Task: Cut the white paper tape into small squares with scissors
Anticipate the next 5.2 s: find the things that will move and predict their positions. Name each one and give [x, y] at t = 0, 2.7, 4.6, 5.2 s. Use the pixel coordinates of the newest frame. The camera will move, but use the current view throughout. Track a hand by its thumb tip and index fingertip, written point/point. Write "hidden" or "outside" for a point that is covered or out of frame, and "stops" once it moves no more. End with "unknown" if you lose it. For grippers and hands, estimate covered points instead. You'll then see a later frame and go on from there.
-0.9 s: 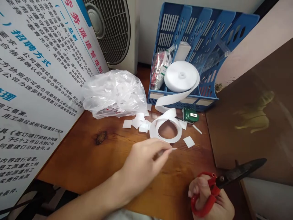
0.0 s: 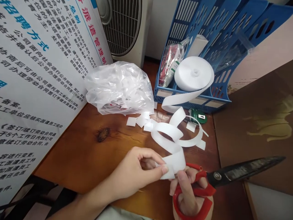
red-handled scissors: [215, 177] hidden [241, 196] [241, 197]
long white tape strip: [169, 133] [163, 127] [184, 127] [185, 126]
small white tape square: [168, 168] [150, 164] [173, 171] [176, 152]
left hand: [171, 170]/[168, 173] [152, 163]/[153, 158] [169, 168]/[170, 169] [183, 154]/[185, 157]

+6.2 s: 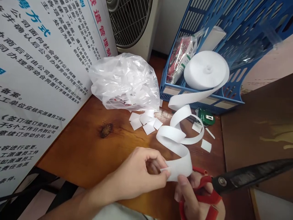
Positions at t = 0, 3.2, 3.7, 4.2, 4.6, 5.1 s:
red-handled scissors: [221, 183] hidden hidden [228, 180] [224, 180] [214, 167]
long white tape strip: [175, 133] [174, 131] [186, 126] stops
small white tape square: [168, 170] [157, 162] [155, 159] hidden hidden hidden
left hand: [172, 173]/[167, 178] [158, 159]/[162, 154] [154, 155]/[156, 153] [145, 129]/[147, 127] [151, 133]/[151, 125] [151, 133]/[154, 121]

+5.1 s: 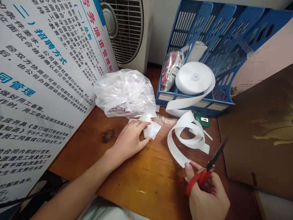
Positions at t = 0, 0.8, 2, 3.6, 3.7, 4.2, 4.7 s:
red-handled scissors: [210, 167] [213, 167] [219, 172] hidden [174, 137] [177, 144] [170, 146]
small white tape square: hidden hidden hidden [161, 174] [165, 175] [164, 164] [162, 166]
left hand: [149, 136]/[151, 125] [148, 136]/[153, 124] [144, 135]/[145, 135] [161, 171]/[160, 170] [166, 174]/[166, 172] [166, 161]/[161, 159] [166, 164]/[163, 161]
right hand: [185, 165]/[194, 164] [186, 164]/[195, 173] [187, 167]/[195, 174] unknown

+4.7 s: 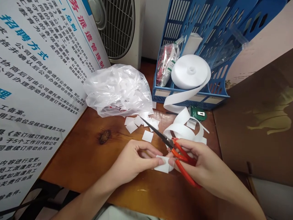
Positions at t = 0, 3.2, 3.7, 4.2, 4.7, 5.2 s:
red-handled scissors: [169, 143] hidden hidden hidden [232, 156] [234, 162]
long white tape strip: [182, 128] [176, 129] [203, 137] [203, 137] [213, 135] [197, 132]
small white tape square: [162, 164] [155, 168] [176, 193] outside [204, 203] [201, 185]
left hand: [166, 162]/[163, 159] [160, 166]/[158, 163] [144, 132]/[143, 134] [202, 216]/[197, 213] [210, 195]/[208, 183] [201, 175]/[197, 169]

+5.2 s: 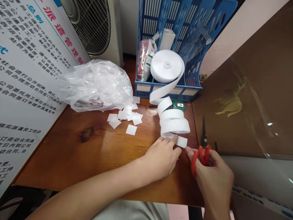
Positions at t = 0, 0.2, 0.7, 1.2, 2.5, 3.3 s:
red-handled scissors: [204, 144] [194, 136] [181, 162] [177, 153] [160, 140] [164, 141]
long white tape strip: [173, 121] [174, 122] [162, 121] [158, 119] [162, 122] [158, 121]
small white tape square: [176, 166] [177, 162] [146, 182] [150, 171] [143, 162] [146, 158]
left hand: [178, 158]/[175, 154] [176, 161]/[174, 159] [155, 175]/[147, 173] [150, 167]/[147, 168] [141, 158]/[139, 160] [146, 154]/[146, 152]
right hand: [187, 150]/[195, 152] [185, 147]/[189, 148] [160, 163]/[173, 167] [157, 157]/[168, 161] [152, 156]/[156, 157] [149, 158]/[157, 155]

